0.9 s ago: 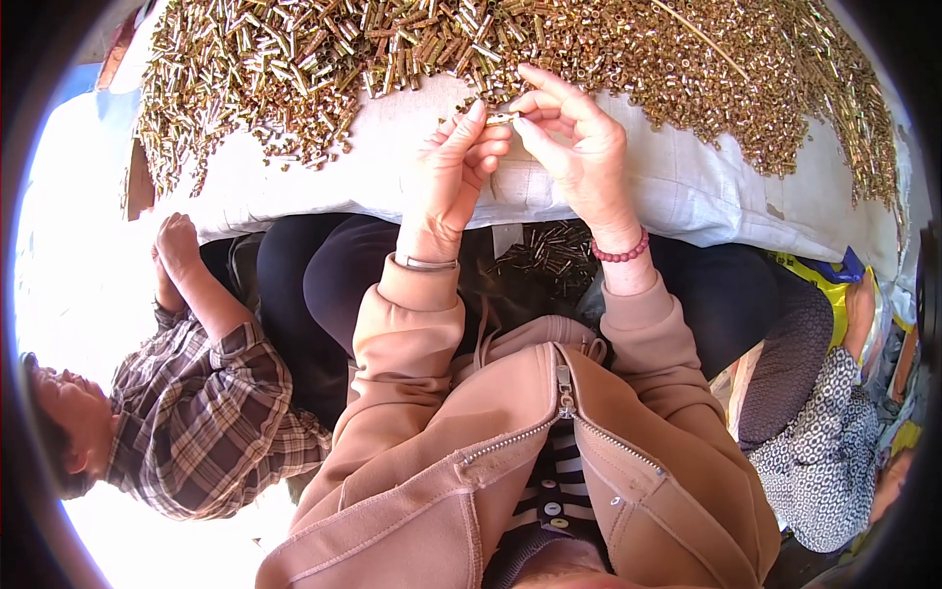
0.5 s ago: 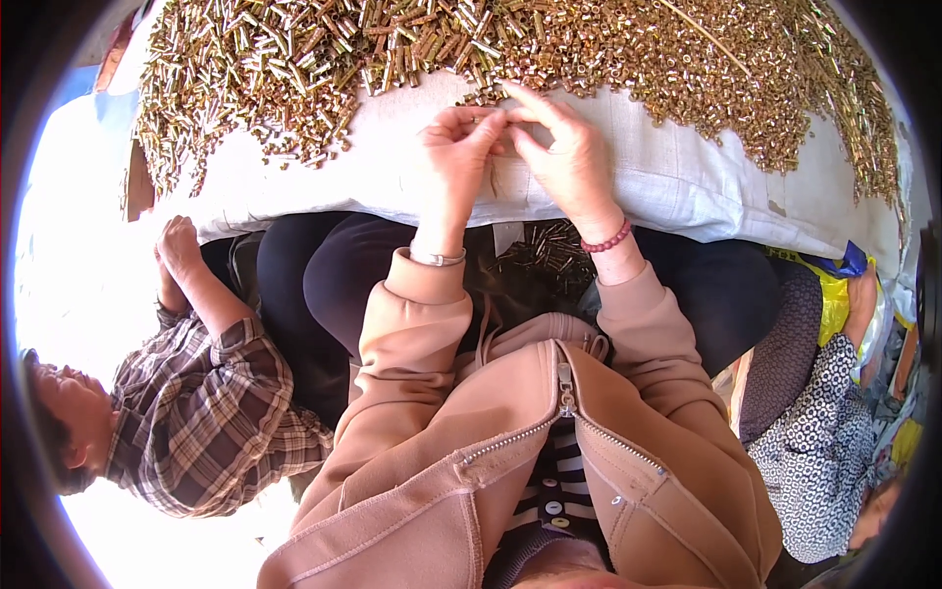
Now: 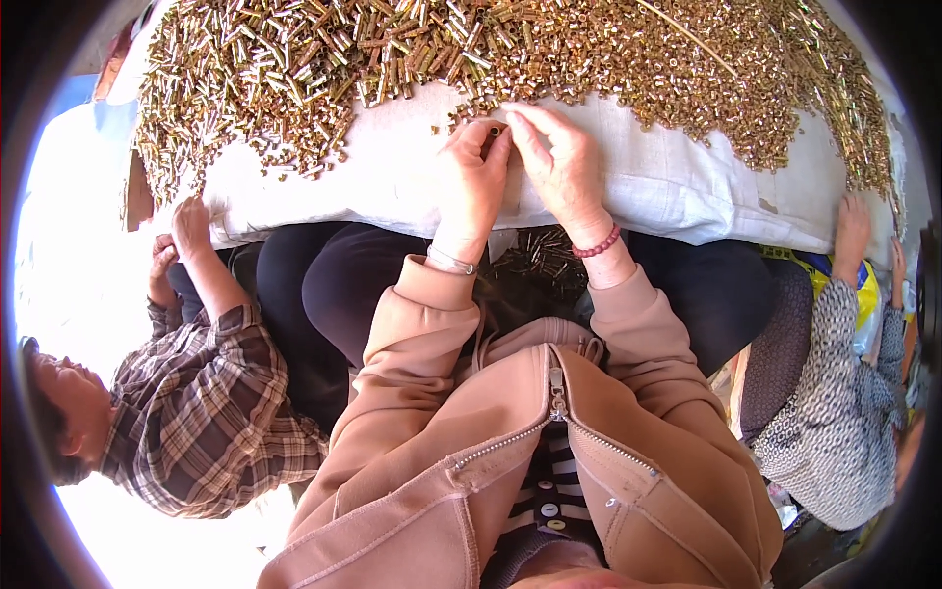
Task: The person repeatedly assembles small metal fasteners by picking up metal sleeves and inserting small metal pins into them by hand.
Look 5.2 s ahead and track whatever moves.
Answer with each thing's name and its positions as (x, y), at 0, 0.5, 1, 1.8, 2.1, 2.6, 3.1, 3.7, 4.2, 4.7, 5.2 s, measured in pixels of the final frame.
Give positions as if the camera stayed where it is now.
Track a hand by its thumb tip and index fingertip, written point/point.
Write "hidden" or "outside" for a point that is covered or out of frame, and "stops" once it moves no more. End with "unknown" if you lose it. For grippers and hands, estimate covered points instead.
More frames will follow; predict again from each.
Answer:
brass-colored metal sleeve: (496, 131) (493, 131) (521, 200) hidden hidden hidden hidden hidden hidden hidden hidden
brass-colored metal sleeve: hidden hidden hidden (463, 85) (483, 119) (495, 125) (499, 127) hidden hidden hidden hidden
small metal pin: hidden hidden hidden (534, 103) (513, 120) (512, 120) hidden hidden hidden hidden hidden
brass-colored metal sleeve: hidden hidden hidden hidden hidden hidden hidden hidden hidden (382, 115) (419, 109)
left hand: (510, 132)/(503, 127) (508, 126)/(503, 126) (505, 149)/(509, 150) (468, 93)/(458, 83) (466, 116)/(472, 105) (471, 119)/(485, 121) (503, 129)/(499, 127) (529, 168)/(528, 170) (401, 83)/(385, 77) (396, 107)/(389, 103) (424, 112)/(413, 110)
right hand: (515, 121)/(511, 109) (530, 109)/(527, 97) (537, 109)/(534, 102) (539, 109)/(537, 98) (520, 123)/(518, 79) (516, 126)/(518, 75) (514, 138)/(499, 107) (526, 109)/(522, 92) (510, 113)/(512, 108) (509, 109)/(513, 103) (519, 117)/(515, 109)

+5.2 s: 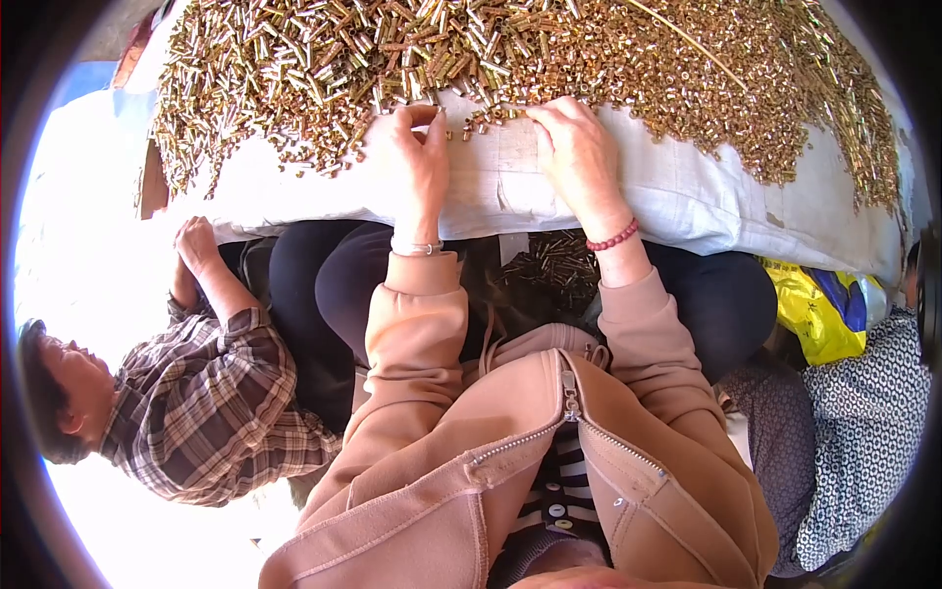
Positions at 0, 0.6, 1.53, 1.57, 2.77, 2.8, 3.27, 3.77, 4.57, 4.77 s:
brass-colored metal sleeve: (439, 113) (503, 129) (510, 130) (510, 131) hidden hidden hidden (503, 130) (512, 128) (485, 110)
left hand: (443, 116)/(433, 114) (495, 118)/(493, 105) (495, 122)/(502, 122) (494, 122)/(500, 122) (527, 136)/(523, 135) (528, 136)/(525, 135) (502, 115)/(507, 121) (484, 116)/(503, 118) (513, 143)/(509, 129) (485, 126)/(481, 106)
right hand: (536, 125)/(533, 117) (542, 126)/(534, 110) (529, 135)/(524, 92) (528, 136)/(523, 93) (529, 135)/(524, 120) (529, 134)/(525, 120) (560, 113)/(552, 102) (551, 116)/(546, 100) (557, 117)/(553, 101) (528, 120)/(524, 108)

